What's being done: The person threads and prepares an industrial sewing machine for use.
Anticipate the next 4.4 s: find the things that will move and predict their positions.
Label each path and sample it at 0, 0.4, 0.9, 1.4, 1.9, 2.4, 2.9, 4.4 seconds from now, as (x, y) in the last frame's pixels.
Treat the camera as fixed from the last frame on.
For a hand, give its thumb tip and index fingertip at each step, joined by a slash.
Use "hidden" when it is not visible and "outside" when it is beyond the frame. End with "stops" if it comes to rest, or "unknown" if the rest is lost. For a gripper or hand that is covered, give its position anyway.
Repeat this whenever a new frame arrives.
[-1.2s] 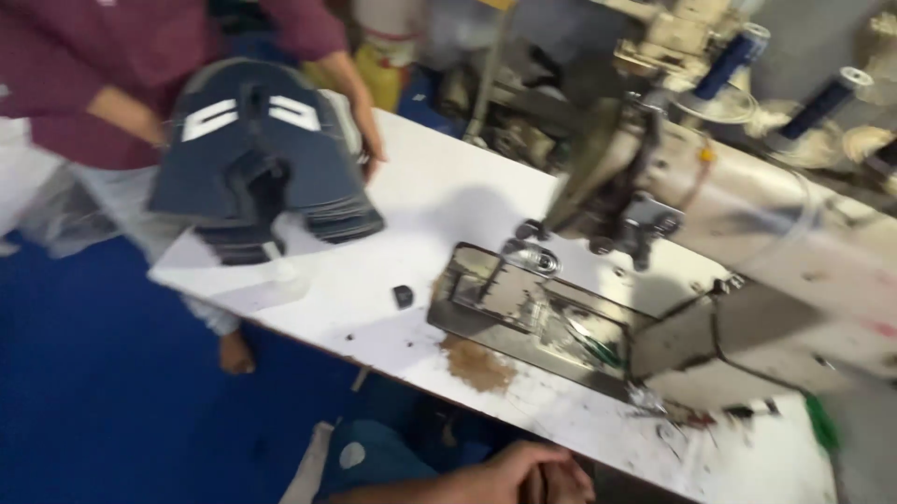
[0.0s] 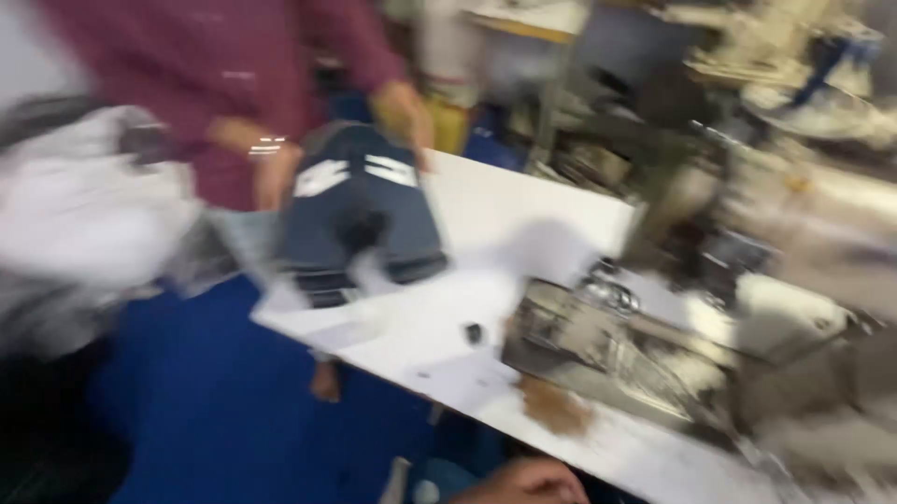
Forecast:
green-handled thread snips: hidden outside outside (692, 377) (692, 377) (692, 377) (692, 377) (602, 431)
small metal bobbin: hidden hidden hidden hidden hidden (602, 485) (584, 469) (561, 385)
left hand: (561, 485)/(570, 486) (593, 477)/(616, 445) outside outside outside/(607, 490) (600, 500)/(610, 465) (583, 472)/(586, 460) (560, 390)/(567, 381)

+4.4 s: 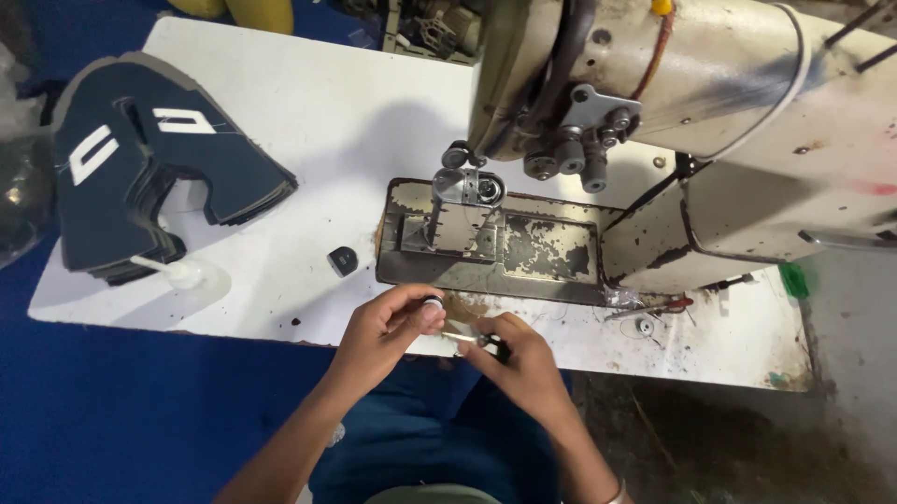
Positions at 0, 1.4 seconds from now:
green-handled thread snips: (479, 340) (533, 264)
small metal bobbin: (433, 305) (489, 251)
left hand: (431, 313)/(440, 299) (496, 251)/(494, 261)
right hand: (464, 349)/(471, 325) (508, 262)/(505, 247)

